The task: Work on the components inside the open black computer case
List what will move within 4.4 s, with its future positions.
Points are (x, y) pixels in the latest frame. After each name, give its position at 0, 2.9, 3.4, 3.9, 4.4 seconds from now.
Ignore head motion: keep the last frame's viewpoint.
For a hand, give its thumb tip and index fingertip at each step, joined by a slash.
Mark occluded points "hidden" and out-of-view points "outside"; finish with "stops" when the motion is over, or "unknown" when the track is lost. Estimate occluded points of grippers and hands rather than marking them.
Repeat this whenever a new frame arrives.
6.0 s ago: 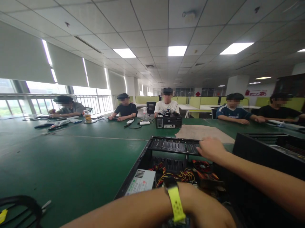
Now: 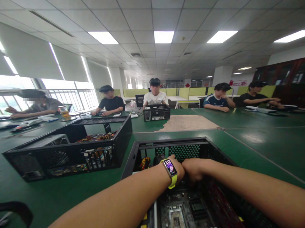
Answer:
open black computer case with colorful wires and blue motherboard: (76, 149) (76, 149) (77, 149) (76, 151) (148, 166)
open black computer case with perforated panel and dark motherboard: (180, 189) hidden (256, 146) stops
right hand: (195, 190)/(188, 178) (213, 227)/(194, 200) outside/(182, 226) (164, 180)/(163, 182) (175, 157)/(172, 149)

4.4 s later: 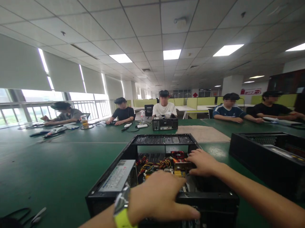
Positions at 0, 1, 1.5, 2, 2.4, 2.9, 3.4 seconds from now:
open black computer case with colorful wires and blue motherboard: (163, 176) (174, 195) stops
left hand: (201, 220)/(185, 197) (173, 197)/(176, 189) (169, 200)/(173, 189) (170, 203)/(176, 194) (167, 201)/(173, 192) (171, 194)/(172, 188) (170, 195)/(171, 188)
right hand: (187, 169)/(184, 161) (191, 203)/(185, 189) (187, 199)/(182, 189) (186, 200)/(183, 189) (186, 197)/(182, 188) (186, 200)/(182, 188) (187, 201)/(182, 189)

